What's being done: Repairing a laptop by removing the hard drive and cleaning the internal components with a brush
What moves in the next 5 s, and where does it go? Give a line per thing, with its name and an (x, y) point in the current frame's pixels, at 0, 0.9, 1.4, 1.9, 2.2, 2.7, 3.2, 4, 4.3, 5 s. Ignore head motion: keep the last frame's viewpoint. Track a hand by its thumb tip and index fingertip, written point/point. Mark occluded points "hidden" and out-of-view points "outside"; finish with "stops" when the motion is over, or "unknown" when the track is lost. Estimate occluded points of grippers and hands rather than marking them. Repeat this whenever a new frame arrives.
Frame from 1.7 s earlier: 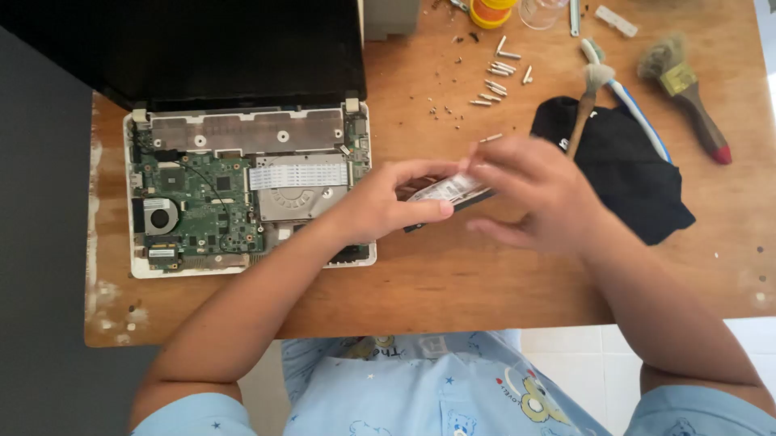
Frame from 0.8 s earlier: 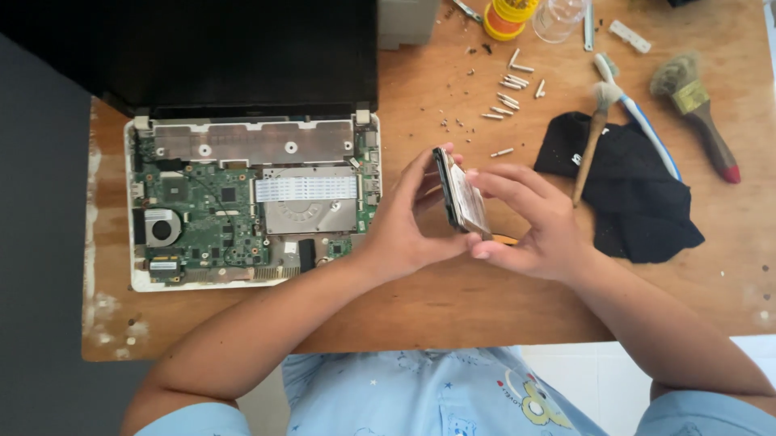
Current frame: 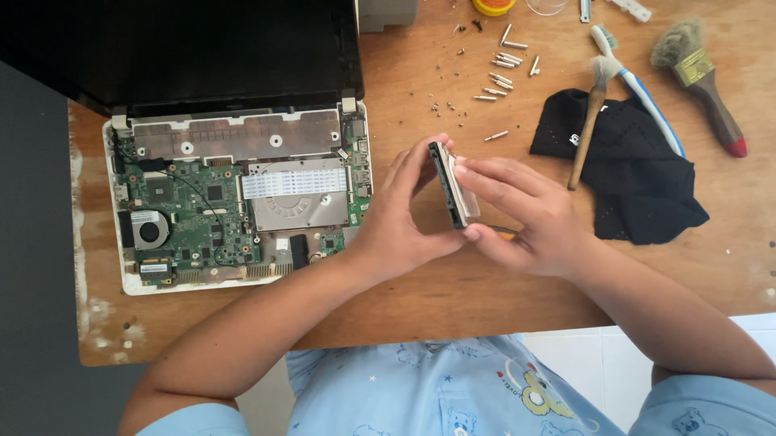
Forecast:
laptop hard drive with white label: (452, 187) (451, 188) (452, 185) (427, 160) (424, 158) (426, 165) (416, 155) (413, 153) (422, 160) (423, 175)
flat silver metal pry tool: (584, 10) (584, 10) (584, 10) (584, 10) (584, 10) outside (606, 16) (483, 172) (470, 181) (449, 203)
left hand: (477, 235)/(443, 135) (463, 223)/(435, 131) (463, 222)/(440, 132) (437, 187)/(394, 116) (425, 178)/(390, 117) (431, 186)/(397, 123) (405, 164)/(388, 126) (422, 171)/(392, 120) (451, 198)/(404, 126) (464, 212)/(409, 142)
right hand: (463, 228)/(456, 175) (479, 220)/(465, 193) (483, 220)/(461, 189) (695, 46)/(684, 26) (647, 48)/(636, 29) (590, 2)/outside (607, 67)/(607, 29) (483, 182)/(474, 173) (479, 189)/(468, 170) (470, 213)/(453, 198)

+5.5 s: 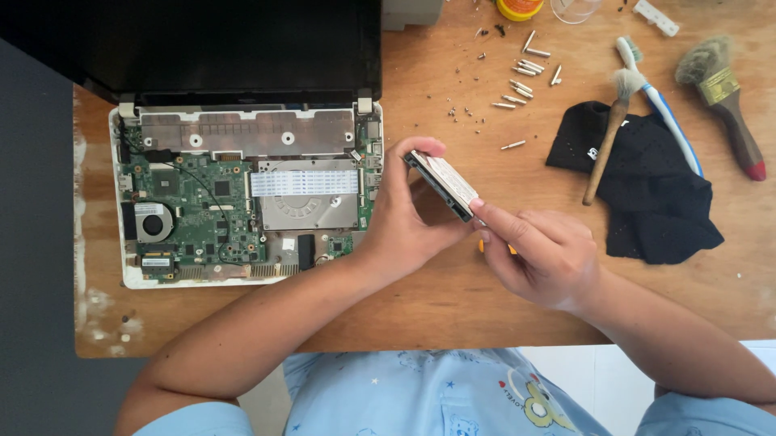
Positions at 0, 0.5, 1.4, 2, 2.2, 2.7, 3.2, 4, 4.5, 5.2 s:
laptop hard drive with white label: (444, 184) (442, 183) (451, 179) (436, 178) (432, 174) (434, 177) (442, 168) (454, 157) (446, 172) (429, 164)
flat silver metal pry tool: (481, 224) (507, 215) (555, 198) (516, 216) (520, 220) (498, 220) (505, 215) (524, 204) (515, 213) (495, 216)
left hand: (488, 222)/(439, 150) (479, 218)/(431, 148) (451, 187)/(431, 139) (465, 205)/(429, 138) (459, 196)/(428, 143) (462, 202)/(433, 147) (465, 194)/(430, 153) (464, 188)/(433, 158) (469, 213)/(425, 128) (444, 184)/(443, 144)
right hand: (492, 225)/(476, 206) (493, 223)/(479, 203) (541, 193)/(526, 182) (484, 230)/(486, 205) (512, 225)/(498, 203) (507, 221)/(488, 206) (507, 215)/(496, 200) (505, 207)/(511, 192) (493, 216)/(498, 203) (504, 220)/(487, 201)

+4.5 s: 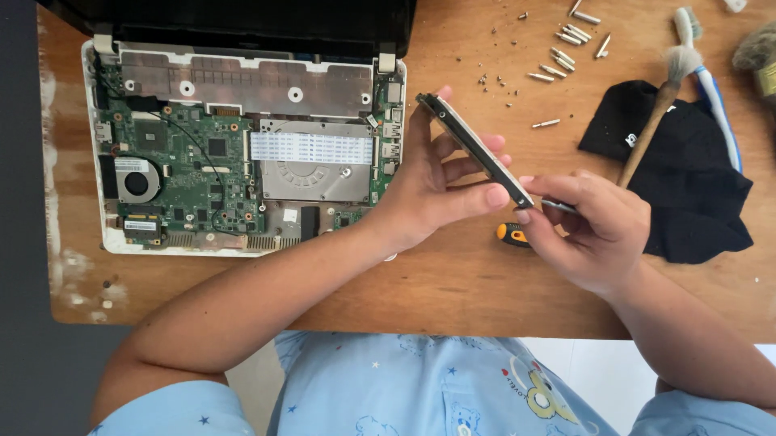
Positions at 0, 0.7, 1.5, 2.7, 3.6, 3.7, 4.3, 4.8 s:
laptop hard drive with white label: (474, 149) (457, 138) (477, 151) (480, 149) (479, 165) (477, 166) (468, 167) (467, 165)
flat silver metal pry tool: (559, 205) (529, 208) (557, 213) (541, 206) (542, 221) (538, 222) (541, 220) (525, 217)
left hand: (497, 197)/(453, 95) (472, 163)/(474, 115) (444, 144)/(510, 139) (438, 128)/(498, 151) (502, 206)/(501, 136) (504, 210)/(498, 143) (487, 188)/(466, 131) (487, 185)/(461, 130)
right hand: (521, 202)/(529, 189) (534, 208)/(519, 185) (557, 207)/(540, 184) (553, 201)/(530, 171) (523, 214)/(520, 188) (517, 213)/(517, 188) (548, 220)/(525, 200) (532, 218)/(511, 190)

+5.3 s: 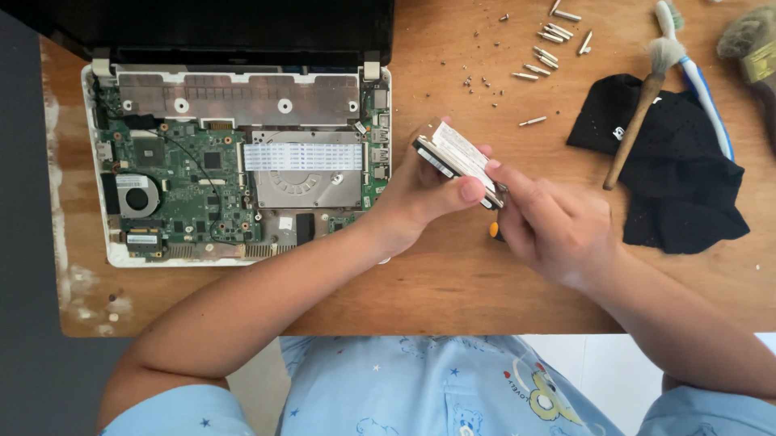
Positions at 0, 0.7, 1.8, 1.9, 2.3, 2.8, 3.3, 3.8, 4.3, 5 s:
laptop hard drive with white label: (458, 161) (457, 161) (458, 150) (457, 151) (454, 151) (453, 154) (455, 155) (461, 159) (483, 160) (483, 170)
flat silver metal pry tool: (502, 190) (511, 209) (510, 187) (511, 186) (507, 190) (505, 197) (506, 198) (523, 208) (537, 210) (556, 189)
left hand: (480, 193)/(451, 127) (473, 184)/(450, 122) (478, 168)/(461, 154) (480, 166)/(466, 158) (474, 173)/(453, 125) (488, 196)/(463, 146) (488, 199)/(472, 146) (448, 166)/(473, 130) (509, 224)/(464, 119) (486, 181)/(473, 140)
right hand: (508, 194)/(490, 172) (514, 208)/(494, 182) (519, 191)/(502, 163) (518, 191)/(503, 164) (511, 196)/(496, 167) (511, 199)/(490, 171) (510, 198)/(483, 174) (498, 207)/(497, 166) (518, 190)/(515, 169) (524, 192)/(508, 174)

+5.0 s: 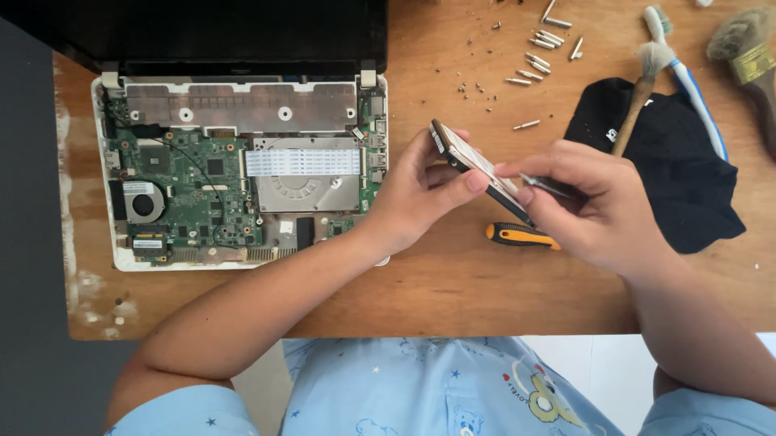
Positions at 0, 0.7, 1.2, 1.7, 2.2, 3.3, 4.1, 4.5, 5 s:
laptop hard drive with white label: (478, 171) (455, 156) (442, 154) (447, 160) (450, 162) (452, 157) (446, 152) (451, 158) (454, 164)
flat silver metal pry tool: (548, 188) (542, 196) (517, 199) (509, 211) (515, 207) (508, 199) (511, 179) (517, 191) (517, 215)
left hand: (480, 181)/(467, 141) (457, 172)/(452, 124) (463, 173)/(443, 126) (453, 173)/(463, 139) (448, 170)/(467, 141) (443, 156)/(473, 143) (445, 158)/(469, 141) (457, 169)/(461, 140) (468, 180)/(463, 146)
right hand: (518, 191)/(501, 173) (506, 221)/(500, 167) (524, 196)/(510, 190) (528, 205)/(507, 188) (524, 207)/(521, 191) (525, 198)/(514, 189) (533, 183)/(513, 156) (541, 188)/(515, 172) (543, 198)/(508, 186)

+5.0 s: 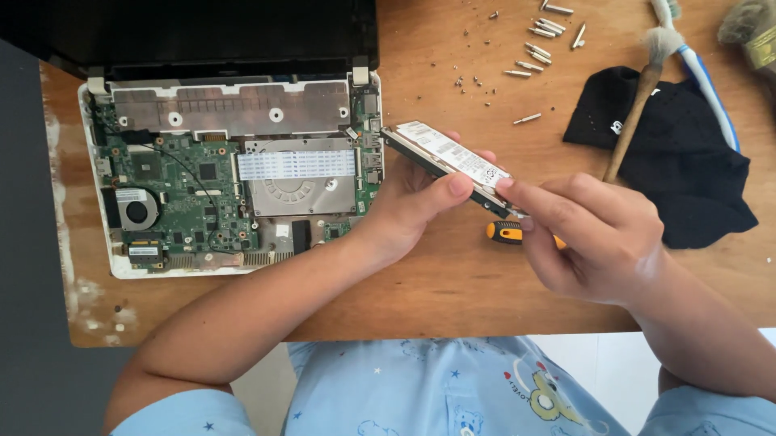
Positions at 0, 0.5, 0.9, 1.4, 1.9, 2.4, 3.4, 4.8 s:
laptop hard drive with white label: (451, 166) (452, 162) (441, 155) (443, 152) (445, 151) (450, 163) (478, 184) (477, 179)
flat silver metal pry tool: (517, 219) (515, 212) (508, 192) (510, 191) (516, 180) (561, 208) (510, 202) (510, 195)
left hand: (465, 182)/(460, 146) (480, 181)/(453, 149) (465, 169)/(441, 150) (463, 167)/(435, 140) (466, 173)/(439, 138) (478, 192)/(443, 139) (509, 238)/(478, 161) (502, 234)/(479, 151)
right hand: (543, 201)/(506, 189) (541, 210)/(505, 192) (520, 194)/(503, 169) (515, 189)/(497, 164) (519, 186)/(503, 159) (518, 232)/(516, 188) (501, 212)/(490, 181) (495, 209)/(492, 175)

